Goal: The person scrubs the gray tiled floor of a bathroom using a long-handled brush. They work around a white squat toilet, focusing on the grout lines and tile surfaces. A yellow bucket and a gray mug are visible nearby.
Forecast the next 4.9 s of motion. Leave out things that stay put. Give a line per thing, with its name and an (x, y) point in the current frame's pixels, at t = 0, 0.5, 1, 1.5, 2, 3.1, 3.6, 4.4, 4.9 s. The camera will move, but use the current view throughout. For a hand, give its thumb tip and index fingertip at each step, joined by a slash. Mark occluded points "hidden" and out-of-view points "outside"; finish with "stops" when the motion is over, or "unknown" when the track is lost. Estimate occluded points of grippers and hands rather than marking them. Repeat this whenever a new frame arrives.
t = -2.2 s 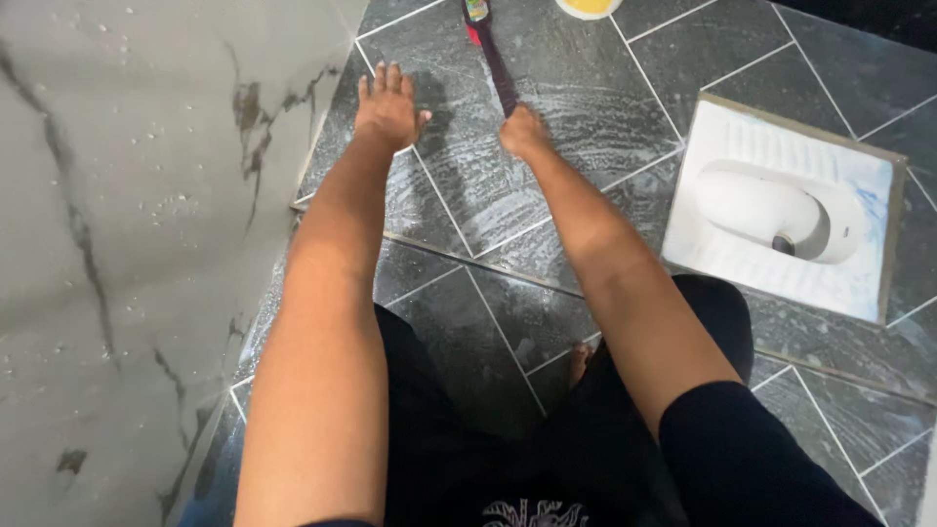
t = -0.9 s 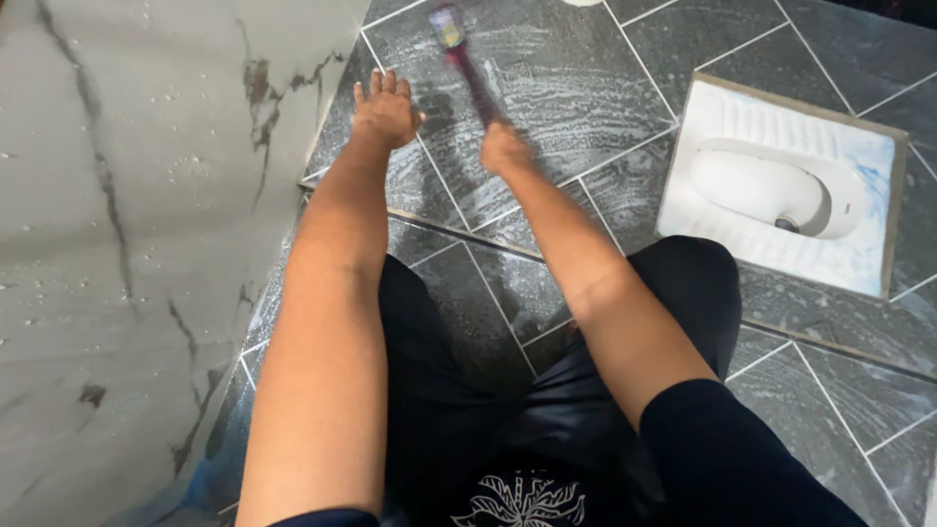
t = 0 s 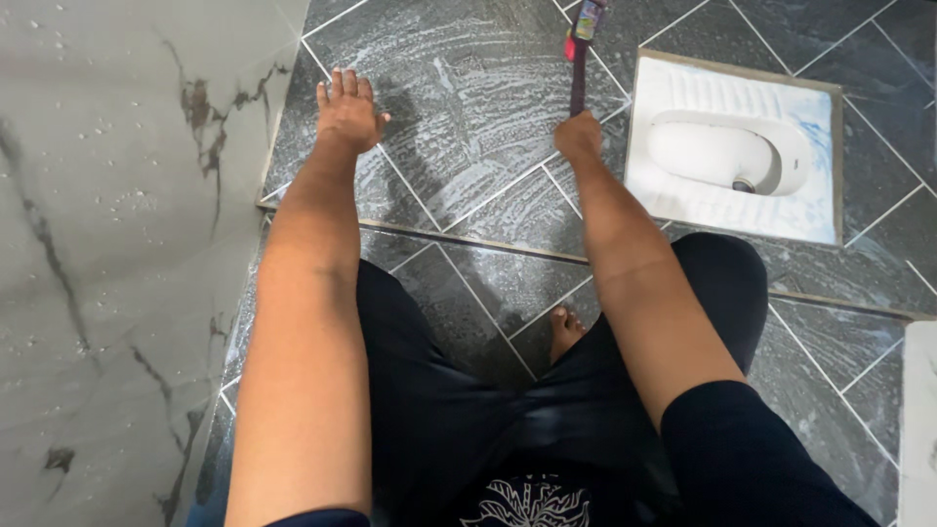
purple long-handled scrub brush with red bristles: (580, 62) (443, 62) (432, 67) (546, 60) (482, 59) (450, 66) (552, 62) (404, 80) (409, 73)
left hand: (385, 116)/(361, 76) (373, 124)/(346, 87) (368, 129)/(340, 89) (388, 124)/(366, 84) (364, 127)/(339, 90) (370, 126)/(346, 88) (377, 125)/(353, 84) (374, 126)/(347, 87) (369, 127)/(344, 89)
right hand: (566, 123)/(579, 120) (471, 126)/(478, 118) (475, 126)/(479, 112) (534, 126)/(553, 92) (487, 133)/(494, 95) (476, 128)/(479, 96) (542, 121)/(562, 92) (444, 143)/(438, 107) (451, 129)/(447, 96)

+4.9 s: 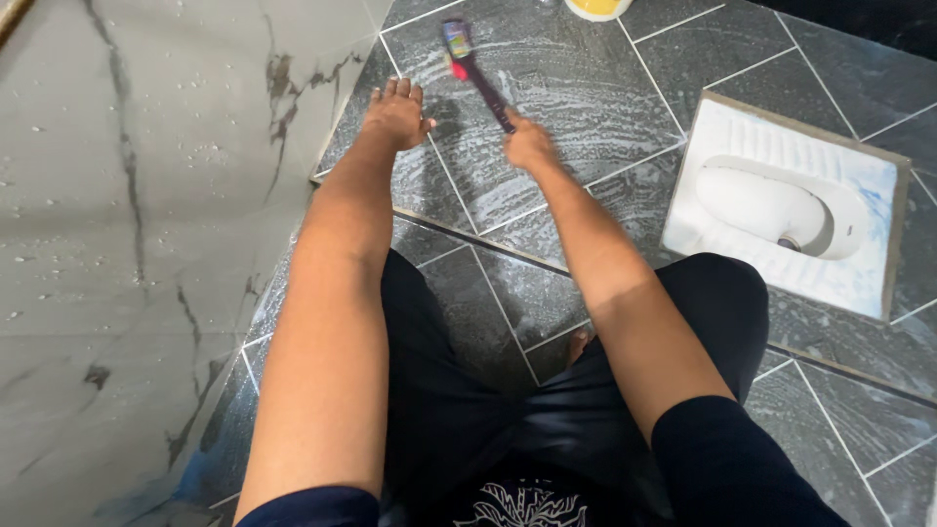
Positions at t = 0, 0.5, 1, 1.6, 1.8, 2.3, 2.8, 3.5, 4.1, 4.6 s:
purple long-handled scrub brush with red bristles: (477, 79) (593, 79) (557, 76) (506, 68) (504, 55) (502, 37) (500, 62) (505, 78) (497, 54) (492, 56)
left hand: (432, 122)/(415, 84) (430, 122)/(412, 85) (433, 122)/(417, 84) (424, 124)/(405, 86) (424, 126)/(407, 90) (417, 130)/(401, 97) (423, 120)/(403, 82) (436, 119)/(418, 83) (427, 128)/(410, 97) (427, 125)/(410, 96)
right hand: (507, 137)/(509, 106) (583, 137)/(601, 113) (547, 138)/(563, 109) (511, 127)/(519, 96) (509, 115)/(517, 82) (505, 86)/(513, 54) (507, 117)/(513, 84) (515, 144)/(523, 107) (502, 101)/(508, 64) (502, 105)/(508, 69)

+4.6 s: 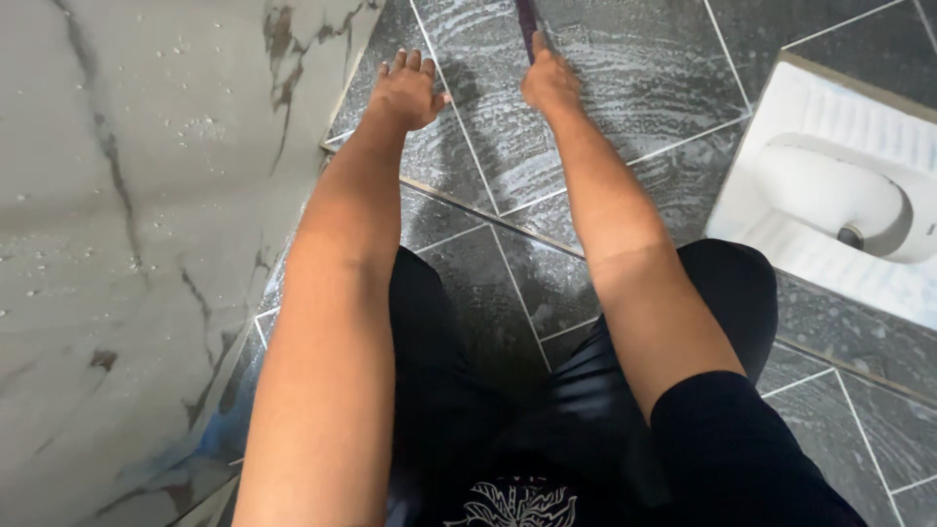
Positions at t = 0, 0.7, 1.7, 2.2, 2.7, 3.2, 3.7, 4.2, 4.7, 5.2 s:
purple long-handled scrub brush with red bristles: (526, 12) (529, 46) (513, 8) (505, 36) (505, 54) (492, 33) (488, 23) (481, 50) (472, 55) (468, 36)
left hand: (445, 98)/(426, 60) (472, 97)/(454, 54) (465, 106)/(451, 73) (468, 102)/(453, 68) (476, 102)/(462, 67) (447, 107)/(433, 81) (447, 108)/(432, 80) (460, 104)/(445, 78) (455, 106)/(438, 79) (429, 111)/(412, 87)
right hand: (534, 73)/(543, 28) (557, 125)/(559, 81) (518, 68)/(529, 24) (527, 112)/(532, 68) (535, 133)/(538, 88) (513, 96)/(514, 54) (495, 75)/(502, 33) (504, 123)/(507, 78) (498, 132)/(500, 85) (480, 94)/(487, 49)

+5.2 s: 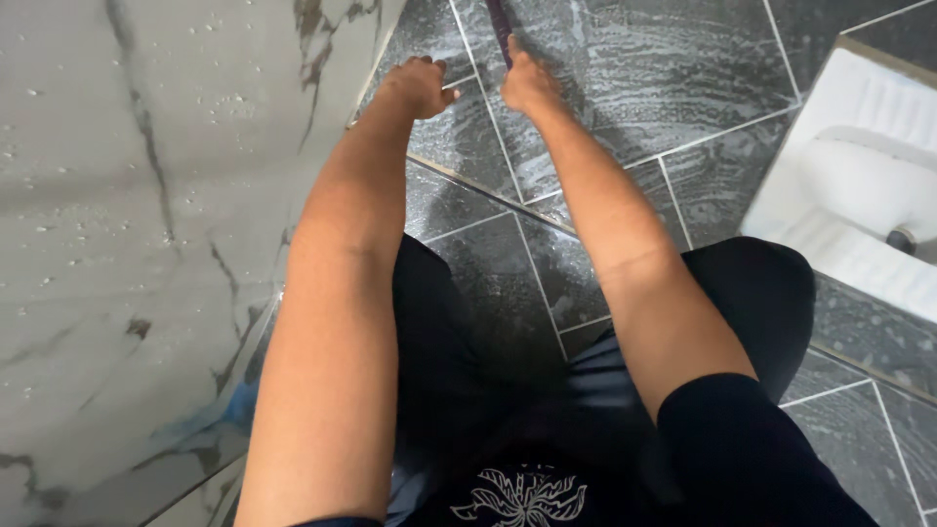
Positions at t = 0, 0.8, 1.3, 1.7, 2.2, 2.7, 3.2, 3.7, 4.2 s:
purple long-handled scrub brush with red bristles: (498, 18) (480, 33) (470, 57) (458, 36) (460, 14) outside (444, 36) (485, 31) (510, 10)
left hand: (455, 96)/(438, 71) (477, 93)/(461, 66) (472, 90)/(457, 67) (456, 90)/(436, 67) (451, 95)/(434, 76) (458, 96)/(442, 75) (474, 89)/(463, 70) (486, 101)/(471, 83) (523, 68)/(523, 78)
right hand: (507, 79)/(516, 32) (505, 111)/(506, 63) (501, 149)/(500, 97) (476, 125)/(481, 73) (462, 63)/(474, 30) (480, 57)/(487, 20) (484, 116)/(480, 102) (515, 110)/(516, 63) (524, 92)/(524, 88)

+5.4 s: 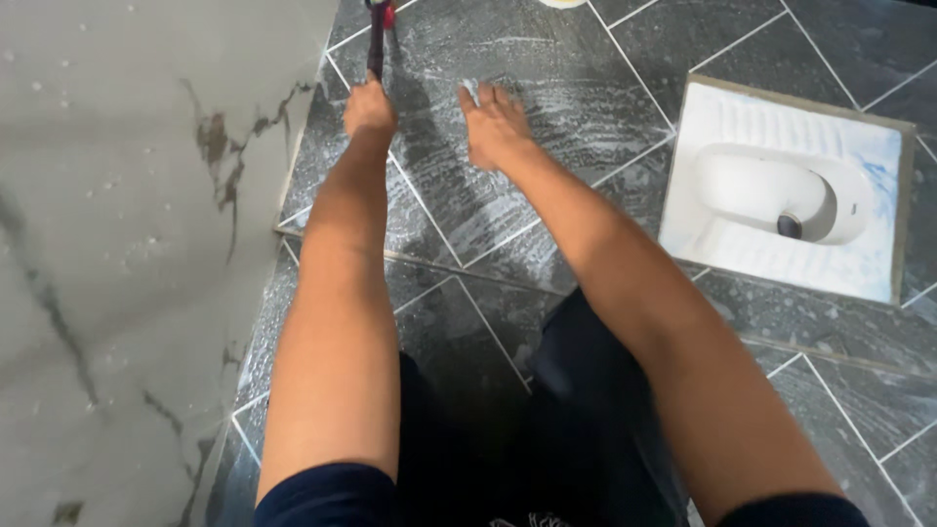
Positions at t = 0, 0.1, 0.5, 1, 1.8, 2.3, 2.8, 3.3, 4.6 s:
purple long-handled scrub brush with red bristles: (378, 31) (374, 13) outside outside (359, 76) (372, 31) outside outside outside
left hand: (374, 86)/(368, 78) (373, 65)/(365, 50) outside (383, 20)/(377, 17) (357, 145)/(348, 129) (364, 103)/(359, 81) (379, 13)/outside (394, 20)/outside (433, 46)/(425, 31)
right hand: (478, 148)/(465, 86) (474, 147)/(464, 88) (485, 145)/(478, 93) (485, 149)/(477, 101) (482, 174)/(476, 133) (471, 174)/(464, 136) (477, 164)/(469, 115) (476, 152)/(470, 96) (496, 167)/(488, 161)

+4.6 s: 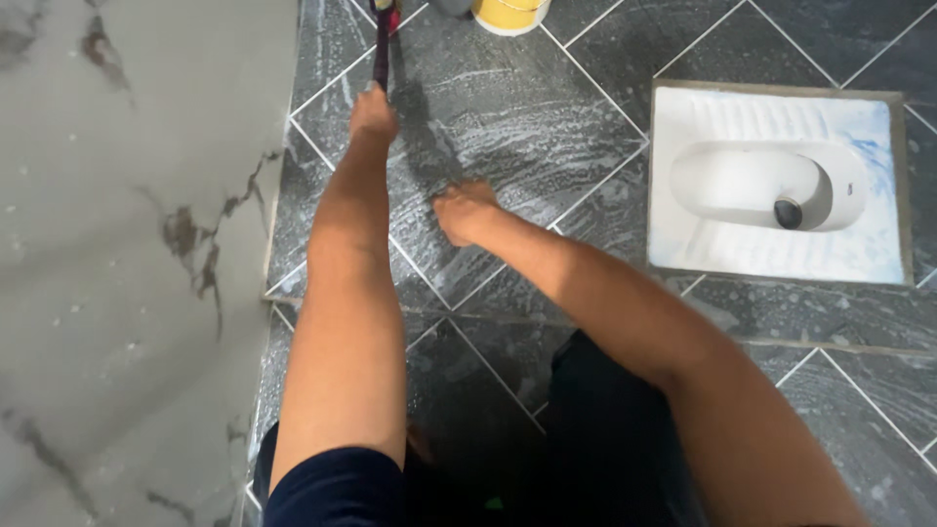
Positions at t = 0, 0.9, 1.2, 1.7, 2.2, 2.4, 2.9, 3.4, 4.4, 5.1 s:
purple long-handled scrub brush with red bristles: (382, 41) (367, 62) (365, 133) (363, 154) (373, 115) (423, 107) (401, 124) (404, 144) (421, 161) (450, 156)
left hand: (387, 106)/(377, 93) (369, 129)/(361, 118) (363, 199)/(358, 185) (360, 226)/(344, 204) (384, 188)/(376, 185) (410, 186)/(405, 178) (387, 204)/(379, 194) (405, 223)/(395, 214) (428, 225)/(427, 222) (465, 257)/(446, 205)
right hand: (458, 224)/(451, 218) (469, 218)/(464, 207) (478, 225)/(470, 209) (452, 247)/(444, 210) (447, 230)/(442, 189) (449, 226)/(444, 184) (463, 212)/(460, 168) (466, 217)/(457, 152) (484, 223)/(482, 163) (480, 208)/(476, 212)

